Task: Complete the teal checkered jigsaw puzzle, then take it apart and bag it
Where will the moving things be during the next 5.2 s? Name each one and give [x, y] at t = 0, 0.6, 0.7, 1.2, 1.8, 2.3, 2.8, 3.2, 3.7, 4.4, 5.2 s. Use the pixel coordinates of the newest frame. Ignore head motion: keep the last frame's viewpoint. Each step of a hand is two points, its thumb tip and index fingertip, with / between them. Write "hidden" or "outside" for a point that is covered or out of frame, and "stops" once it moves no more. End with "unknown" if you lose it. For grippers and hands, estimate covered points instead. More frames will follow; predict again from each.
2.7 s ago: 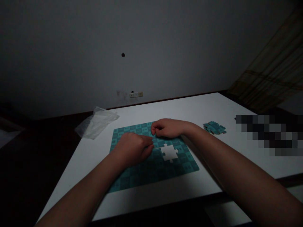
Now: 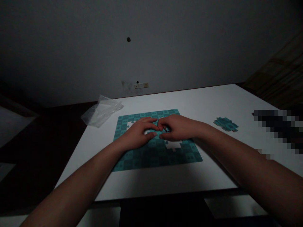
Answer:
teal puzzle piece: [166, 129] [171, 125] [169, 122] [156, 123] [158, 114] [162, 110] [167, 102] [163, 108] [157, 116] [145, 134] [145, 127]
teal puzzle piece: hidden hidden hidden [153, 124] [150, 117] [145, 115] [137, 110] [137, 112] [134, 110] [137, 112] [138, 112]
left hand: [154, 135]/[160, 130] [152, 130]/[157, 127] [152, 126]/[155, 123] [154, 126]/[150, 119] [151, 119]/[145, 117] [145, 116]/[140, 115] [138, 111]/[132, 111] [137, 111]/[132, 112] [134, 110]/[131, 111] [135, 113]/[134, 113] [136, 113]/[134, 113]
right hand: [162, 136]/[162, 133] [165, 117]/[163, 122] [165, 117]/[160, 116] [157, 120]/[155, 114] [160, 113]/[160, 110] [164, 111]/[160, 105] [169, 98]/[170, 96] [167, 106]/[166, 102] [159, 115]/[160, 111] [149, 135]/[146, 131] [147, 128]/[145, 121]

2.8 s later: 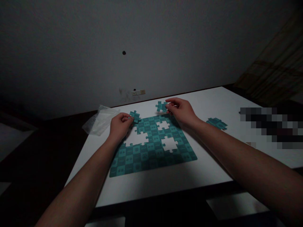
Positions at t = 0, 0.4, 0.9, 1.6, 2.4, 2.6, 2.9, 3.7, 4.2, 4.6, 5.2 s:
teal puzzle piece: [161, 107] [159, 113] [153, 121] [143, 139] [142, 132] [144, 137] [144, 140] [145, 139] stops
teal puzzle piece: [135, 117] [135, 118] [133, 117] [136, 118] [136, 118] [136, 119] [137, 118] [136, 118] [136, 118] [137, 118] [144, 124]
left hand: [136, 117]/[131, 118] [135, 118]/[131, 119] [133, 117]/[130, 118] [134, 119]/[132, 120] [134, 119]/[133, 120] [134, 119]/[133, 120] [135, 119]/[133, 120] [135, 119]/[133, 120] [135, 120]/[133, 120] [136, 119]/[134, 119] [137, 116]/[140, 123]
right hand: [163, 104]/[164, 102] [162, 111]/[161, 108] [156, 120]/[156, 116] [148, 139]/[144, 136] [145, 132]/[143, 126] [143, 138]/[139, 133] [141, 137]/[140, 134] [143, 143]/[138, 139] [144, 144]/[141, 138] [148, 133]/[144, 133] [148, 123]/[146, 122]

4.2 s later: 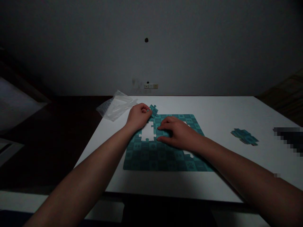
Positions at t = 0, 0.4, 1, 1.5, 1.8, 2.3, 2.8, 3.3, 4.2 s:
teal puzzle piece: [153, 111] [155, 111] [163, 119] [161, 123] [151, 133] [148, 135] [148, 134] [147, 134] [153, 119]
left hand: [152, 112]/[150, 112] [154, 111]/[151, 111] [160, 109]/[159, 117] [160, 116]/[158, 116] [151, 108]/[152, 111] [152, 110]/[154, 113] [152, 109]/[154, 113] [152, 109]/[154, 113] [148, 103]/[150, 109]
right hand: [159, 139]/[156, 132] [165, 129]/[160, 128] [168, 118]/[165, 117] [165, 121]/[165, 113] [153, 130]/[149, 129] [148, 129]/[141, 130] [147, 136]/[141, 131] [148, 135]/[143, 129] [154, 118]/[154, 113]

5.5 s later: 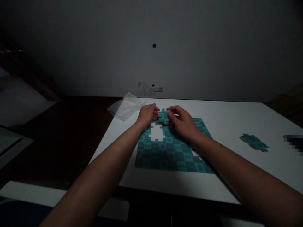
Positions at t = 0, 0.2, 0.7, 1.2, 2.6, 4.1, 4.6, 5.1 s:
teal puzzle piece: [163, 117] [161, 121] [159, 133] [157, 134] [160, 131] stops
right hand: [167, 113]/[166, 110] [163, 118]/[163, 115] [160, 129]/[157, 126] [157, 133]/[152, 129] [161, 131]/[154, 123] [160, 129]/[157, 125] [160, 127]/[157, 123] [162, 129]/[157, 126]

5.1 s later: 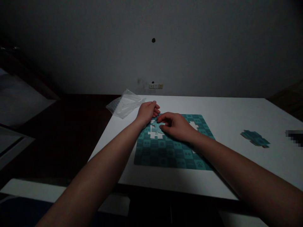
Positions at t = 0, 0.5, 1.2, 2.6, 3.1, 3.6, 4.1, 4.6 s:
stack of teal puzzle pieces: [255, 139] [255, 139] [255, 139] [255, 139] [255, 139] [250, 132] [240, 137] [233, 120]
teal puzzle piece: [158, 127] [156, 123] [159, 125] [199, 140] [200, 141] [204, 141] stops
right hand: [162, 127]/[157, 123] [168, 118]/[158, 115] [157, 131]/[151, 119] [204, 151]/[198, 148] [201, 158]/[190, 143] [247, 134]/[245, 126] [241, 143]/[233, 132] [225, 124]/[225, 117]

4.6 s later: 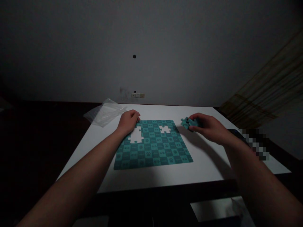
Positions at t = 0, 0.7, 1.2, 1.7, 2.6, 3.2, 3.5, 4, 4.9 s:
teal checkered jigsaw puzzle: [152, 143] [152, 143] [152, 143] [152, 143] [152, 143] [152, 143] [153, 144] [160, 143] [170, 138]
stack of teal puzzle pieces: [190, 124] [150, 116] [140, 113] [139, 114] [138, 115] [138, 115] [137, 115] [139, 115] [144, 117]
teal puzzle piece: hidden [159, 121] [160, 122] [160, 125] [165, 129] [165, 129] [166, 129] hidden hidden
left hand: [138, 113]/[140, 117] [151, 117]/[147, 118] [139, 115]/[137, 115] [138, 115]/[138, 115] [139, 116]/[139, 116] [139, 116]/[139, 117] [139, 116]/[139, 117] [141, 115]/[141, 116] [149, 115]/[146, 119]
right hand: [186, 127]/[186, 122] [157, 122]/[158, 115] [161, 120]/[160, 116] [161, 124]/[160, 120] [167, 128]/[165, 127] [167, 129]/[164, 128] [164, 127]/[158, 121] [159, 135]/[157, 121] [158, 116]/[156, 114]

